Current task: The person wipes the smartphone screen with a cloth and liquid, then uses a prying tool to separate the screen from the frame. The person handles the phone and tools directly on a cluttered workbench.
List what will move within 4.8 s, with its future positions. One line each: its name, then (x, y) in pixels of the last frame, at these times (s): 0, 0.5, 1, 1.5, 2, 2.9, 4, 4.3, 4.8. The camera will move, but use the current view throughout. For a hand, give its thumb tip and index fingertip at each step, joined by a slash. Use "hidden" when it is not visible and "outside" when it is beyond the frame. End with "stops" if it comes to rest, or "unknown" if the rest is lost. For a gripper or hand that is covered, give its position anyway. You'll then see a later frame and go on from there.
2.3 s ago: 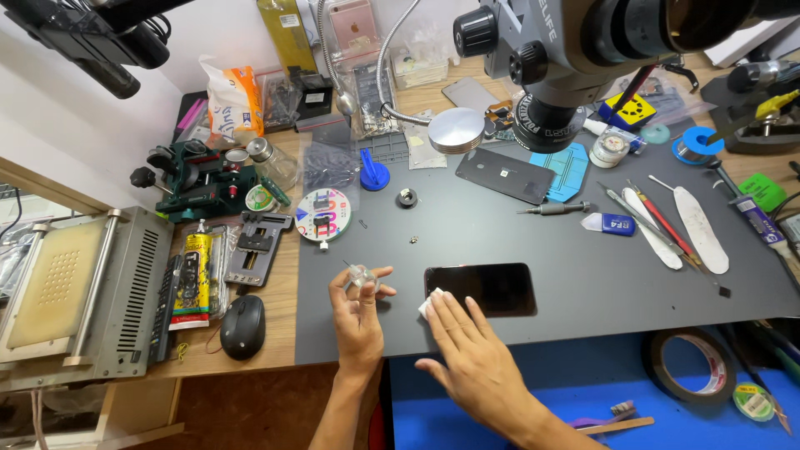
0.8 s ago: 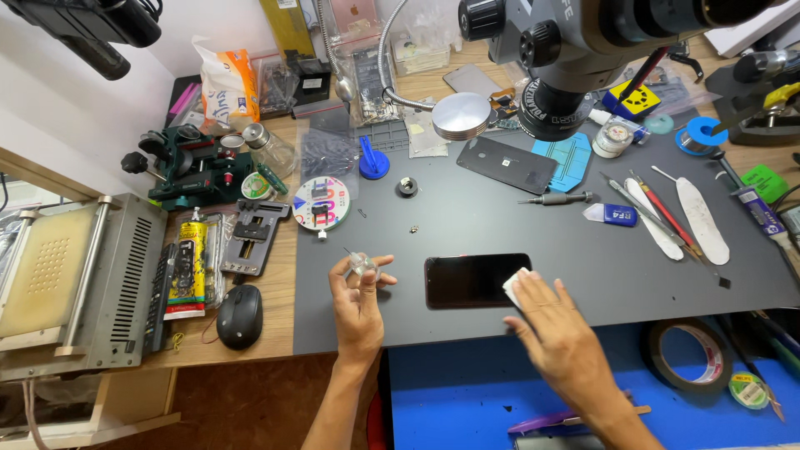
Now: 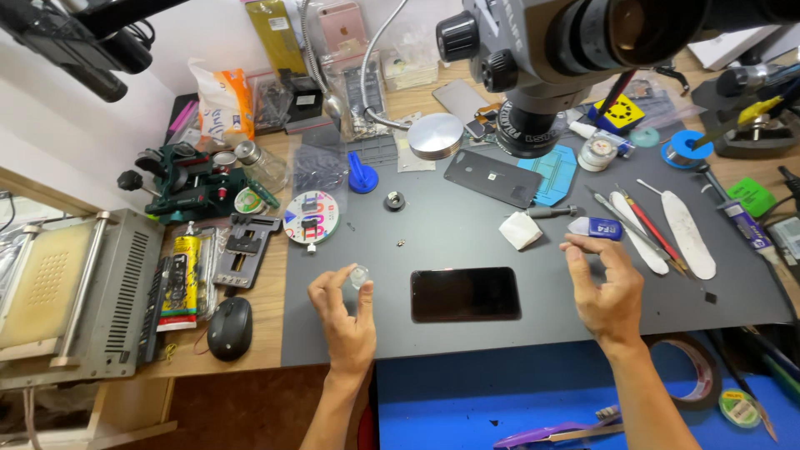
red-framed smartphone: (465, 295) (460, 294) (460, 294) (461, 295) (491, 272) (460, 292) (463, 283) (447, 293) (443, 297)
left hand: (366, 286)/(355, 268) (375, 281)/(359, 267) (364, 291)/(340, 272) (347, 299)/(338, 288) (423, 307)/(424, 284) (435, 300)/(433, 292) (441, 306)/(439, 271) (452, 314)/(438, 276) (442, 311)/(458, 290)
right hand: (576, 250)/(568, 243) (465, 325)/(471, 265) (469, 320)/(468, 268) (466, 327)/(469, 266) (518, 262)/(459, 265) (492, 275)/(442, 285) (460, 314)/(483, 258) (478, 310)/(467, 274) (483, 303)/(473, 305)

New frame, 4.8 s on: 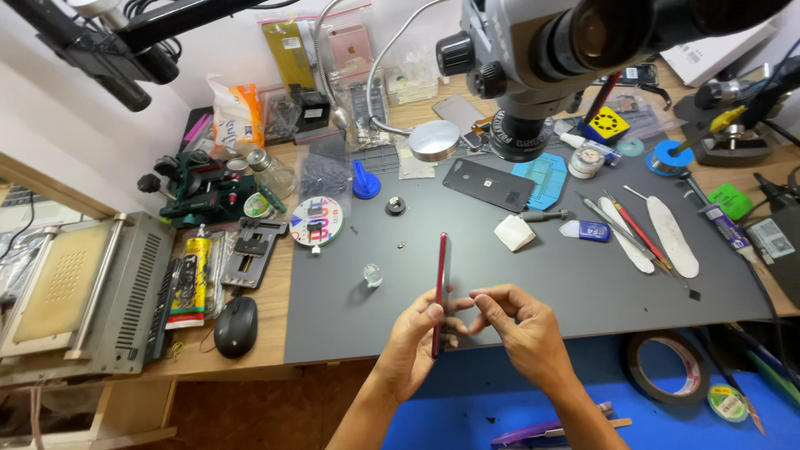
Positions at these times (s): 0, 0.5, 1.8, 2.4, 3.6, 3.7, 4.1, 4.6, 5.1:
red-framed smartphone: (441, 294) (437, 293) (354, 197) (358, 193) (351, 188) (353, 188) (353, 189) (333, 226) (432, 284)
left hand: (440, 306)/(456, 288) (429, 308)/(454, 279) (374, 202)/(348, 197) (370, 202)/(359, 190) (350, 189)/(310, 154) (351, 189)/(312, 152) (351, 193)/(310, 159) (333, 232)/(289, 192) (429, 290)/(398, 240)
right hand: (479, 299)/(470, 302) (521, 274)/(513, 267) (370, 139)/(373, 143) (370, 140)/(372, 145) (373, 139)/(377, 145) (371, 141)/(375, 145) (368, 143)/(369, 145) (380, 184)/(383, 192) (453, 243)/(447, 237)

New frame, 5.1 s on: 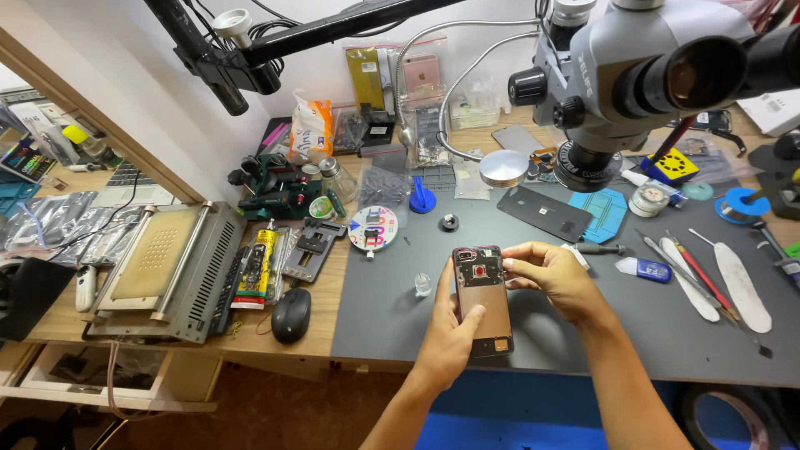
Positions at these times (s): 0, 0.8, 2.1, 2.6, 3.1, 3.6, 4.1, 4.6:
red-framed smartphone: (482, 301) (476, 305) (379, 272) (453, 306) (496, 306) stops
blue-handled prying blade: (646, 269) (646, 269) (646, 269) (646, 269) (646, 269) (646, 269) (646, 287) (585, 315)
left hand: (481, 305)/(454, 255) (473, 310)/(447, 265) (372, 281)/(336, 238) (445, 310)/(435, 249) (433, 300)/(453, 277) (472, 293)/(458, 274) (466, 292)/(441, 277) (465, 290)/(458, 284)
right hand: (506, 264)/(500, 259) (500, 267)/(491, 263) (486, 260)/(480, 257) (537, 261)/(501, 267) (558, 303)/(539, 281) (636, 278)/(636, 261) (632, 283)/(633, 281) (569, 324)/(567, 314)

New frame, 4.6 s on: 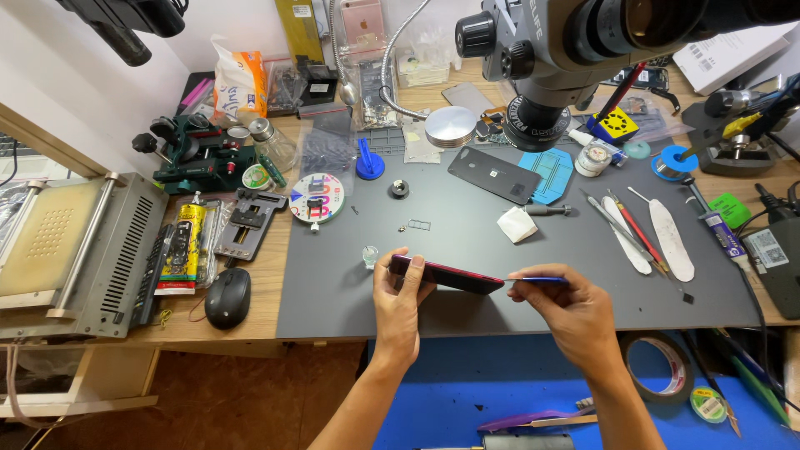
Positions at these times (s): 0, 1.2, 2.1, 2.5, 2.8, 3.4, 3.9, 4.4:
blue-handled prying blade: (535, 279) (509, 275) (498, 283) (486, 300) (517, 281) (531, 244) hidden hidden
right hand: (520, 288)/(517, 278) (495, 287)/(496, 273) (493, 288)/(490, 276) (497, 289)/(482, 288) (500, 284)/(505, 274) (510, 272)/(497, 265) (488, 277)/(488, 281) (483, 279)/(494, 289)

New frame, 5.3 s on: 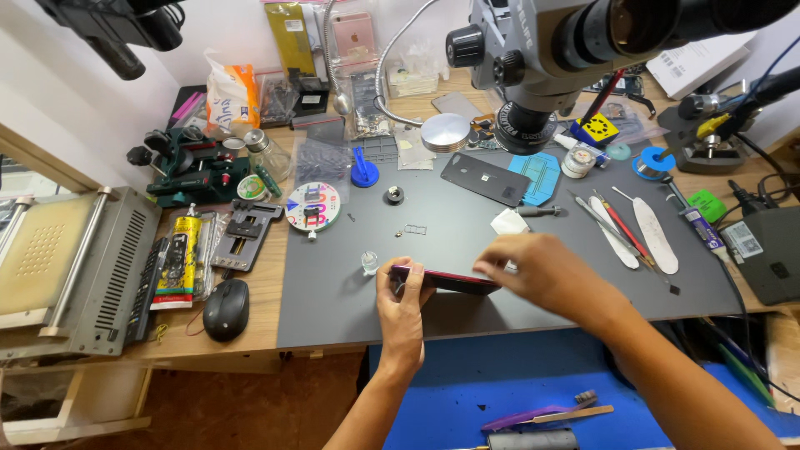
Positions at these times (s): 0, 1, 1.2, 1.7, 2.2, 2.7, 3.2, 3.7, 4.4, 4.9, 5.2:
red-framed smartphone: (446, 279) (446, 280) (445, 280) (444, 280) (445, 280) (444, 280) (444, 281) (441, 280) (439, 279) (435, 270) (429, 275)
blue-handled prying blade: hidden (524, 278) (521, 277) (514, 281) (507, 282) (498, 295) (496, 306) (484, 301) (465, 289) (495, 307) (479, 304)
left hand: (416, 267)/(410, 265) (413, 267)/(409, 262) (414, 268)/(409, 262) (414, 269)/(410, 264) (416, 268)/(411, 267) (417, 266)/(410, 267) (418, 267)/(411, 268) (417, 269)/(411, 271) (421, 273)/(413, 275) (425, 274)/(410, 264) (442, 284)/(427, 261)
right hand: (478, 269)/(481, 273) (507, 288)/(509, 276) (506, 290)/(509, 278) (503, 290)/(501, 279) (499, 288)/(497, 276) (489, 291)/(484, 284) (494, 303)/(483, 291) (476, 295)/(476, 287) (457, 289)/(456, 282) (474, 299)/(485, 300) (462, 300)/(468, 298)

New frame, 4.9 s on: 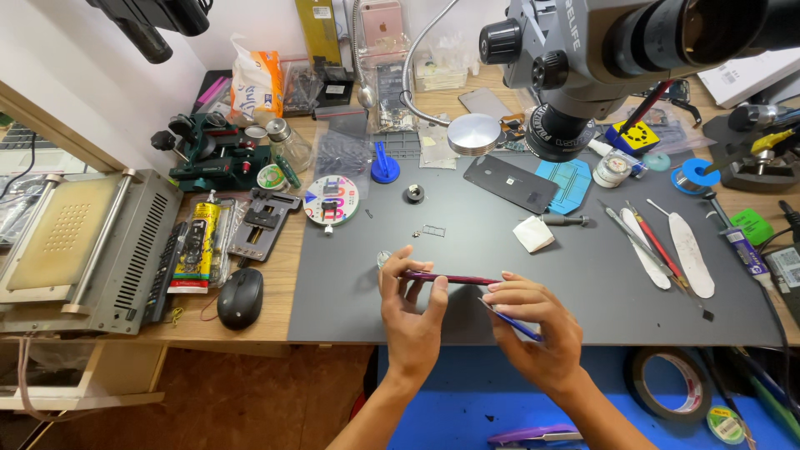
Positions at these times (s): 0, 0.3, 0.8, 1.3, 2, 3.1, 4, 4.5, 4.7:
red-framed smartphone: (452, 279) (446, 284) (446, 288) (441, 290) (451, 296) (461, 300) stops
blue-handled prying blade: (514, 323) (497, 320) (490, 327) (470, 338) (531, 344) (518, 347) (522, 338) (508, 350) (524, 342)
left hand: (441, 281)/(426, 269) (459, 293)/(445, 270) (463, 296)/(455, 283) (455, 306)/(449, 294) (479, 303)/(475, 296) (494, 313)/(483, 306) (497, 314)/(486, 305) (492, 319)/(486, 305) (503, 318)/(487, 307)
right hand: (492, 312)/(503, 315) (479, 314)/(486, 313) (474, 320)/(484, 321) (457, 321)/(467, 329) (507, 335)/(516, 332) (497, 339)/(507, 334) (506, 337)/(510, 328) (509, 340)/(502, 334) (506, 346)/(510, 333)

